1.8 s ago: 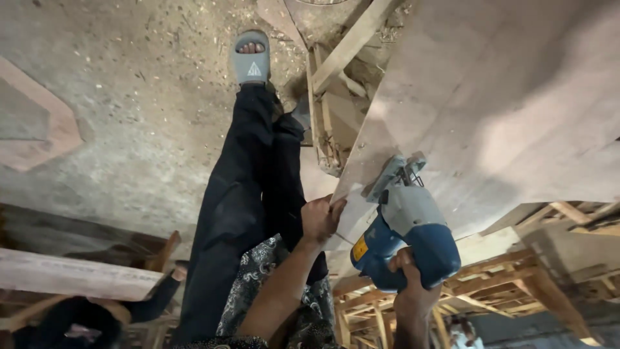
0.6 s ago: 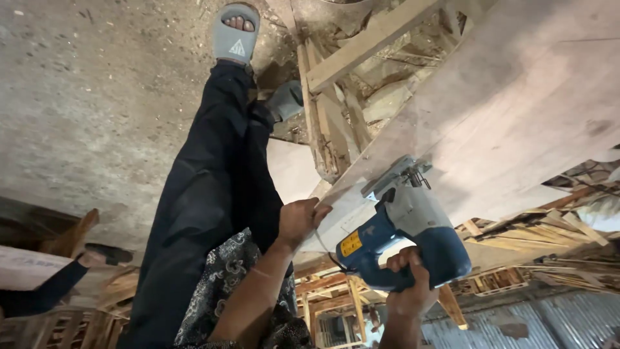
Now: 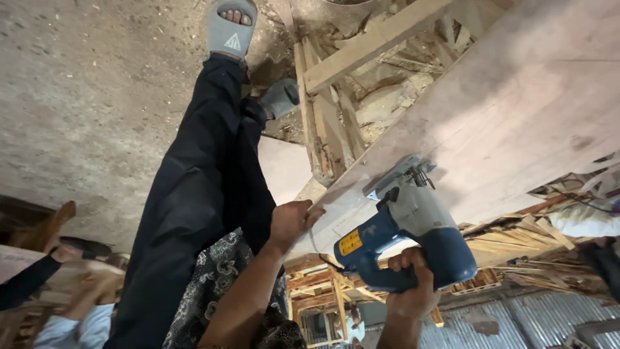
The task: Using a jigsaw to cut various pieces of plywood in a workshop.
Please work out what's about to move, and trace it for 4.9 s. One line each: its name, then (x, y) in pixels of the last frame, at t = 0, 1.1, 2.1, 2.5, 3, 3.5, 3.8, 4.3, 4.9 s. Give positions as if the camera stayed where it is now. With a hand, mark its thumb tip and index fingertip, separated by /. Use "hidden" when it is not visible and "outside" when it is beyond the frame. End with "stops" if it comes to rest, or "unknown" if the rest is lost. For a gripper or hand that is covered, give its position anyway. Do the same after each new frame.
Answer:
blue and grey corded jigsaw: (409, 228) (412, 227) (425, 211) (429, 200) (431, 189) (439, 185) (445, 181) (453, 174) (458, 181)
large plywood panel with clipped corners: (494, 131) (494, 126) (502, 110) (503, 95) (501, 80) (509, 79) (517, 77) (520, 75) (437, 136)
right hand: (419, 261)/(413, 254) (414, 264)/(415, 255) (434, 246)/(430, 238) (442, 234)/(438, 227) (447, 222)/(442, 214) (458, 218)/(452, 213) (465, 215)/(458, 214) (478, 202)/(468, 201) (481, 246)/(454, 217)

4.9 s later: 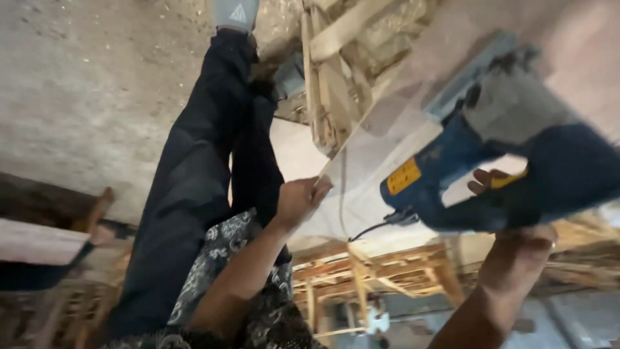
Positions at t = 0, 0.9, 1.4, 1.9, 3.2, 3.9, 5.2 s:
blue and grey corded jigsaw: (504, 145) outside (454, 98) outside (401, 105) (413, 100) (435, 71)
large plywood panel with clipped corners: (475, 97) (423, 44) (448, 41) (424, 20) outside outside outside
left hand: (329, 189)/(324, 188) (301, 148)/(284, 147) (313, 142)/(288, 137) (300, 134)/(281, 138) outside outside outside
right hand: (534, 228)/(496, 192) (377, 219)/(375, 212) (397, 286)/(394, 281) (294, 271)/(288, 261) (417, 117)/(420, 111) (423, 103)/(432, 96) (457, 57)/(468, 50)

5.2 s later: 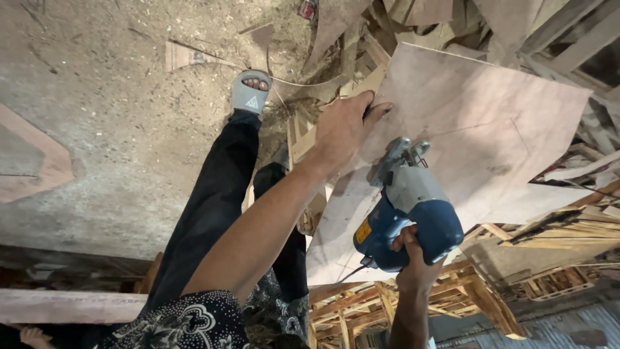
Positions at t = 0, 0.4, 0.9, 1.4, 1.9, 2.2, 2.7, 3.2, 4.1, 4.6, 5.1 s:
blue and grey corded jigsaw: (409, 211) (408, 206) (403, 203) (387, 195) (379, 204) (380, 202) (375, 195) (361, 197) (344, 200) (274, 194) (263, 186)
large plywood panel with clipped corners: (450, 150) (447, 156) (451, 167) (464, 154) (459, 150) (451, 137) (455, 124) (449, 118) (428, 122) (420, 143) (412, 152)
left hand: (392, 108)/(368, 114) (388, 111)/(366, 118) (422, 64)/(405, 38) (357, 92)/(330, 94) (307, 121)/(291, 123) (308, 120)/(289, 124) (302, 120)/(284, 126) (293, 113)/(276, 119) (277, 109)/(261, 116) (281, 107)/(262, 121) (286, 112)/(270, 119)
right hand: (408, 235)/(414, 229) (408, 229)/(413, 223) (398, 230)/(403, 220) (390, 236)/(393, 223) (384, 246)/(393, 224) (383, 243)/(390, 231) (376, 238)/(386, 237) (351, 236)/(367, 229) (403, 249)/(405, 232) (435, 263)/(430, 264) (429, 278)/(427, 282)

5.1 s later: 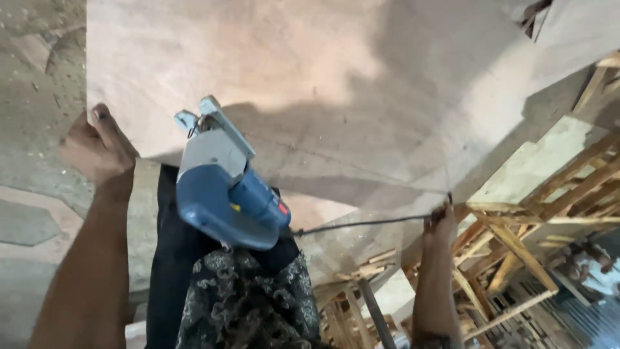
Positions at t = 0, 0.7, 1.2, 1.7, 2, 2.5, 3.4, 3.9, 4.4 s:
blue and grey corded jigsaw: (226, 182) (288, 225) (303, 200) (318, 176) (327, 177) (343, 178) (361, 179) (352, 175) (334, 158)
large plywood panel with clipped corners: (310, 73) (318, 68) (335, 50) (331, 62) (333, 77) (312, 77) (352, 111) (376, 106) (367, 63)
left hand: (100, 106)/(113, 120) (93, 90)/(96, 106) (94, 79)/(93, 76) (94, 67)/(102, 82) (97, 62)/(105, 79) (100, 55)/(101, 68) (302, 250)/(318, 243) (335, 214)/(352, 196) (297, 165)/(332, 147)
right hand: (448, 201)/(445, 206) (458, 210)/(455, 214) (416, 199)/(412, 200) (416, 222)/(412, 219) (407, 225)/(403, 221) (401, 222)/(396, 219) (399, 232)/(394, 229) (397, 211)/(393, 208) (403, 194)/(417, 192)

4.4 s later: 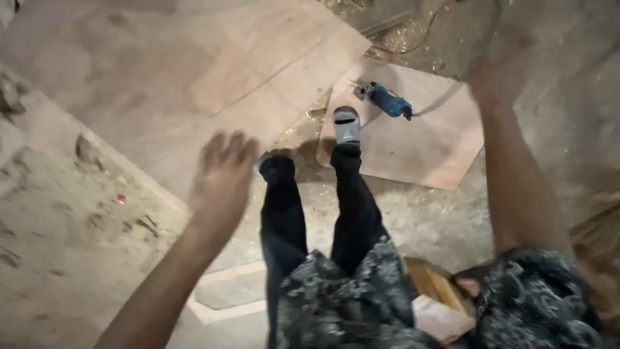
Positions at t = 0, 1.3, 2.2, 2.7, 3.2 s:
large plywood panel with clipped corners: (174, 68) (63, 72) (12, 95) (68, 101) (105, 104)
short weathered wooden plank: (386, 25) (386, 25) (386, 25) (339, 3) hidden
left hand: (234, 186)/(249, 143) (100, 259)/(99, 237) (157, 227)/(107, 199) unknown
right hand: (484, 60)/(501, 37) (178, 106)/(178, 107) (296, 142)/(300, 126) (302, 34)/(288, 11) (315, 55)/(315, 35)

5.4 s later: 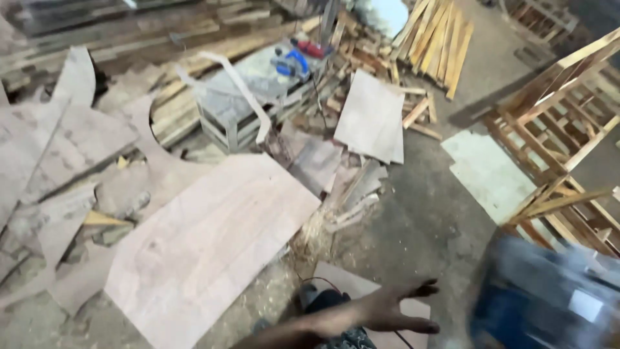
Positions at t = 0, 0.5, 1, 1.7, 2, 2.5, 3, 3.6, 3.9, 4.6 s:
blue and grey corded jigsaw: hidden (327, 201) (288, 196) (207, 268) (156, 271) (116, 280) (122, 282) (138, 280) (127, 279) (125, 279)
large plywood panel with clipped corners: (208, 247) (208, 247) (208, 247) (208, 247) (130, 203) (148, 209) (154, 219) (152, 224) (151, 223) (157, 220)
left hand: (425, 332)/(426, 286) (351, 223)/(348, 219) (288, 245)/(293, 228) (116, 301)/(113, 308) (100, 282)/(98, 290) (101, 281)/(95, 292) (100, 279)/(87, 288) (98, 284)/(81, 290) (95, 282)/(83, 290) (99, 281)/(89, 291)

